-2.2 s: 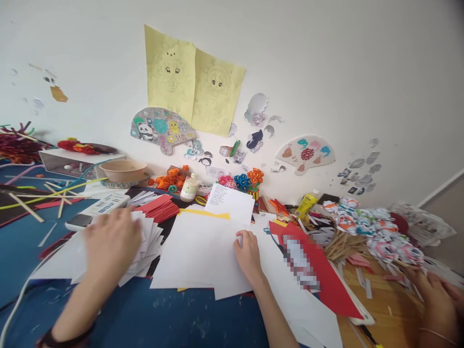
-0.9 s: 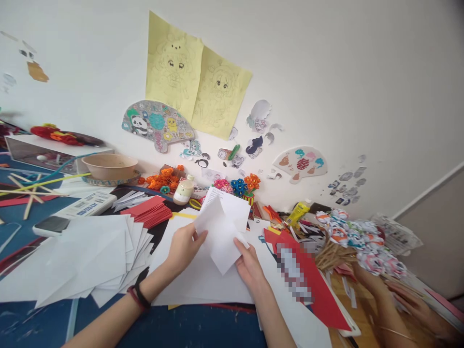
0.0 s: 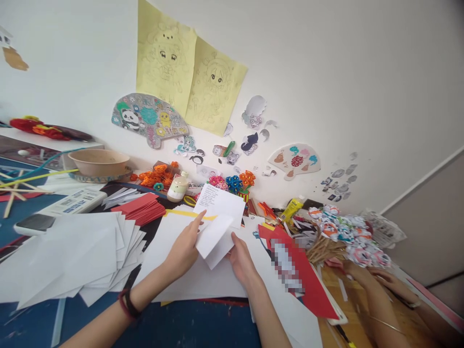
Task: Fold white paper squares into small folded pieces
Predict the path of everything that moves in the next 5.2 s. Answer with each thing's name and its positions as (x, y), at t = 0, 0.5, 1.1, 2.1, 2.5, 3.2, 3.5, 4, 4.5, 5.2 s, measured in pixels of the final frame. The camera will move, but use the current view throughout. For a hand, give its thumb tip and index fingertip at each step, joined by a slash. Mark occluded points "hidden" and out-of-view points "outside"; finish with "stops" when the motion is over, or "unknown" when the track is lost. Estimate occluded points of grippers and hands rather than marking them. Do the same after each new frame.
white paper square: (215, 242) (216, 248) (214, 245) (202, 250) (201, 250) (200, 253) (199, 256) (197, 259) (195, 261) (193, 266)
left hand: (199, 237)/(206, 213) (198, 241)/(218, 228) (211, 265)/(220, 228) (201, 242)/(199, 231) (200, 243)/(200, 231) (201, 237)/(202, 232) (200, 242)/(200, 237) (200, 244)/(200, 240) (198, 239)/(196, 249) (195, 240)/(190, 250)
right hand: (234, 232)/(222, 232) (233, 232)/(220, 229) (228, 235)/(223, 242) (220, 243)/(214, 254) (219, 243)/(213, 257) (222, 243)/(219, 263) (220, 245)/(217, 265) (219, 250)/(216, 268) (219, 251)/(216, 270) (217, 254)/(215, 275)

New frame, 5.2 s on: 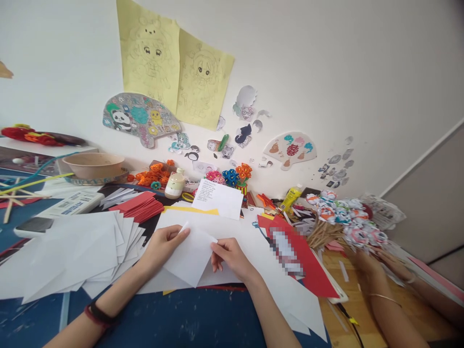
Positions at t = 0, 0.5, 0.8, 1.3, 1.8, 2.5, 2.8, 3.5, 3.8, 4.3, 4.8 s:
white paper square: (191, 255) (187, 264) (191, 262) (192, 254) (198, 242) (197, 261) (198, 274) (211, 264) (197, 258) (197, 285) (180, 237)
left hand: (191, 230)/(187, 241) (186, 227)/(182, 240) (188, 231)/(181, 244) (187, 231)/(176, 245) (185, 230)/(180, 242) (188, 235)/(183, 247) (200, 240)/(201, 248) (184, 231)/(180, 244) (191, 231)/(184, 245) (200, 245)/(198, 260) (174, 215)/(168, 228)
right hand: (213, 242)/(213, 263) (211, 249)/(214, 267) (214, 247)/(217, 265) (214, 244)/(217, 261) (220, 237)/(217, 255) (211, 246)/(217, 257) (206, 244)/(209, 255) (223, 233)/(226, 246) (218, 237)/(216, 247) (207, 253)/(206, 260) (220, 243)/(216, 251)

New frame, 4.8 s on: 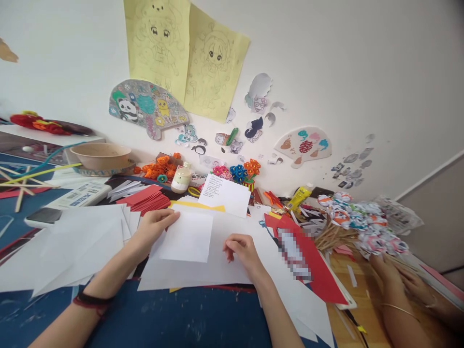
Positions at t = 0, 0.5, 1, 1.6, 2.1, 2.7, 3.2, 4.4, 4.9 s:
white paper square: (188, 236) (200, 235) (216, 230) (217, 236) (218, 243) (211, 245) (205, 241) (213, 263) (214, 283)
left hand: (181, 214)/(175, 227) (193, 222)/(193, 228) (198, 239)/(204, 215) (202, 245)/(210, 232) (213, 263)/(225, 249) (202, 242)/(209, 229) (195, 225)/(200, 218) (213, 240)/(216, 244) (217, 248)/(218, 257)
right hand: (228, 244)/(223, 252) (224, 237)/(223, 230) (230, 234)/(229, 245) (231, 235)/(232, 246) (229, 236)/(219, 243) (225, 247)/(218, 242) (225, 238)/(228, 220) (224, 240)/(227, 235) (224, 244)/(225, 253)

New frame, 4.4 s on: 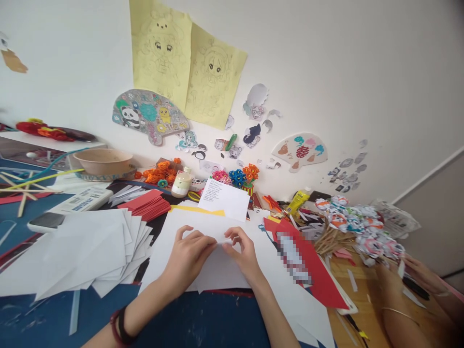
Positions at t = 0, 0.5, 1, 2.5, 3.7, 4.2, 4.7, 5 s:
white paper square: (214, 266) (215, 285) (222, 291) (193, 270) (212, 256) (214, 263) (205, 259) (203, 261)
left hand: (213, 243)/(216, 247) (218, 251)/(219, 260) (215, 256)/(215, 264) (194, 236)/(189, 246) (204, 233)/(203, 244) (186, 221)/(192, 221) (208, 230)/(207, 235) (208, 232)/(208, 238)
right hand: (224, 243)/(227, 239) (224, 247)/(225, 256) (225, 247)/(232, 257) (232, 252)/(231, 259) (221, 255)/(220, 232) (225, 242)/(230, 250) (211, 238)/(211, 240) (216, 236)/(211, 239)

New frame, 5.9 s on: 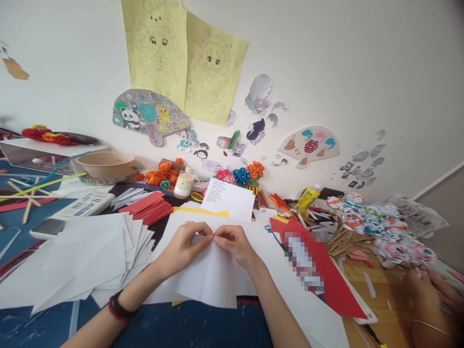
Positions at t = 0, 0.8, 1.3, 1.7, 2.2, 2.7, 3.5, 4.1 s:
white paper square: (210, 273) (204, 246) (206, 243) (205, 244) (206, 243) (204, 244) stops
left hand: (213, 236)/(213, 243) (197, 227)/(192, 237) (195, 229)/(189, 239) (196, 230)/(185, 242) (193, 233)/(185, 241) (193, 244)/(180, 250) (192, 253)/(179, 255) (190, 251)/(176, 254)
right hand: (215, 238)/(214, 243) (225, 227)/(227, 211) (228, 225)/(229, 212) (229, 223)/(229, 211) (226, 226)/(227, 234) (227, 226)/(226, 232) stops

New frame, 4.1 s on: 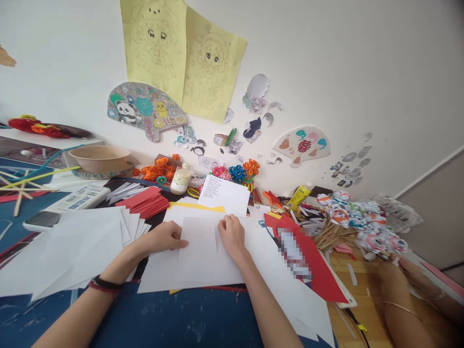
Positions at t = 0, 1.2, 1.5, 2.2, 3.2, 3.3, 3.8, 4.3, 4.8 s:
white paper square: (199, 237) (211, 229) (216, 238) (220, 244) (208, 221) (207, 222) (206, 224) (202, 215) (193, 223)
left hand: (187, 243)/(174, 246) (199, 229)/(189, 242) (202, 235)/(189, 244) (216, 241)/(213, 251) (196, 221)/(197, 219) (195, 226)/(194, 222) (189, 231)/(192, 220) (186, 215)/(184, 220) (150, 226)/(149, 215)
right hand: (226, 221)/(224, 225) (234, 217)/(234, 228) (238, 215)/(236, 226) (238, 213)/(232, 218) (218, 228)/(223, 206) (214, 232)/(218, 210) (212, 231)/(211, 215) (216, 223)/(215, 224) (215, 228)/(211, 223)

